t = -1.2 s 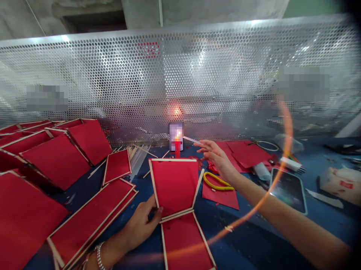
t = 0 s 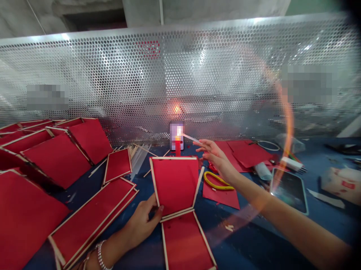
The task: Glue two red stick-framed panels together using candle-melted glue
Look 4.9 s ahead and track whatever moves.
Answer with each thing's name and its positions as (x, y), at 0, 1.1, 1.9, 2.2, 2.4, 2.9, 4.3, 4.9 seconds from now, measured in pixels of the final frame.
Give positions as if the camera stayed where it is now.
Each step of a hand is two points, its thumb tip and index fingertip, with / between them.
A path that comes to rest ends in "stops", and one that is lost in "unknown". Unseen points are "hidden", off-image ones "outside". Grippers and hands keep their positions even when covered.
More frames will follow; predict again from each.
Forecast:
translucent glue stick: (195, 140) (195, 139) (195, 139) (202, 131) (216, 132) (202, 223) (177, 225) (180, 225)
left hand: (164, 206)/(170, 196) (164, 204)/(168, 195) (164, 205)/(169, 195) (164, 206)/(168, 201) (163, 206)/(166, 204) (163, 205)/(168, 196) stops
right hand: (204, 155)/(200, 142) (204, 155)/(200, 143) (205, 155)/(201, 141) (215, 142)/(213, 134) (232, 138)/(233, 134) (225, 222)/(226, 228) (190, 231)/(178, 226) (196, 232)/(183, 227)

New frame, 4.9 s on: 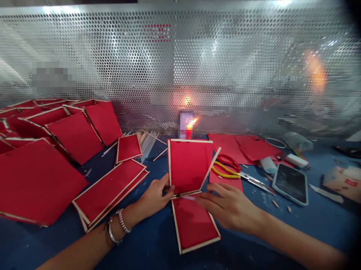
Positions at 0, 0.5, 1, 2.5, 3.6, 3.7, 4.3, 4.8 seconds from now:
translucent glue stick: (193, 199) (200, 196) (201, 194) (200, 196) (201, 196) (201, 196) (205, 193) (218, 205)
right hand: (208, 205)/(196, 201) (215, 200)/(203, 196) (216, 196)/(209, 194) (208, 199)/(202, 196) (206, 200)/(204, 202) (207, 200)/(203, 202) (222, 201)/(211, 201) (225, 213)/(220, 204)

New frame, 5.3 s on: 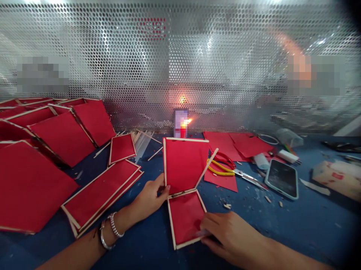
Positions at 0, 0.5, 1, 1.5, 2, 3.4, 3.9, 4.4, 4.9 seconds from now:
translucent glue stick: (202, 233) (215, 231) (188, 256) (242, 128) (194, 122) stops
right hand: (207, 240)/(206, 237) (225, 230)/(220, 232) (197, 255)/(187, 249) (245, 136)/(236, 141) (199, 123)/(197, 127) stops

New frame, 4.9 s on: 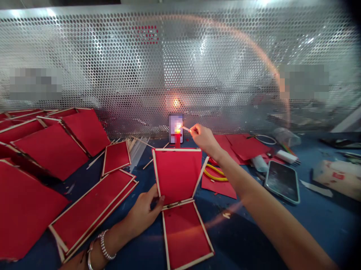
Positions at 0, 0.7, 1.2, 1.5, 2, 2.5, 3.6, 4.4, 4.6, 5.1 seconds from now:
translucent glue stick: (187, 130) (187, 129) (186, 130) (189, 118) (200, 223) (197, 205) (204, 199) (206, 186) (205, 190) (200, 194)
right hand: (193, 132)/(191, 134) (192, 132)/(190, 134) (189, 132)/(188, 135) (197, 123)/(195, 128) (215, 224)/(207, 228) (206, 209)/(204, 212) (209, 197)/(215, 205) (198, 202)/(202, 192) (196, 203)/(200, 194) (192, 202)/(194, 191)

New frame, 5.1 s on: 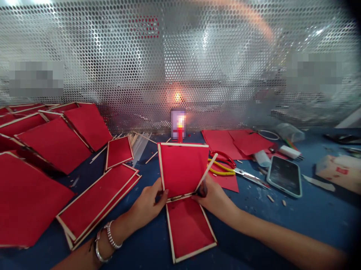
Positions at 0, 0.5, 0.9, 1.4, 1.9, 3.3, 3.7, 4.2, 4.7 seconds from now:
translucent glue stick: (203, 187) (202, 189) (201, 190) (202, 189) (215, 232) (191, 254) (192, 238) (191, 238) (189, 238)
large red stick-framed panel: (183, 170) (182, 170) (182, 170) (181, 170) (181, 167) (182, 168) (182, 168) (194, 172) (190, 168)
left hand: (168, 190)/(172, 181) (168, 190)/(172, 181) (168, 190)/(172, 180) (168, 190)/(172, 181) (168, 189)/(172, 186) (169, 190)/(172, 182) (169, 191)/(172, 183) (177, 194)/(182, 178) (176, 191)/(180, 175)
right hand: (195, 195)/(196, 184) (193, 195)/(196, 185) (194, 196)/(197, 186) (194, 197)/(198, 188) (200, 235)/(204, 228) outside/(177, 236) (187, 259)/(181, 219) (184, 260)/(182, 222) (184, 257)/(182, 223)

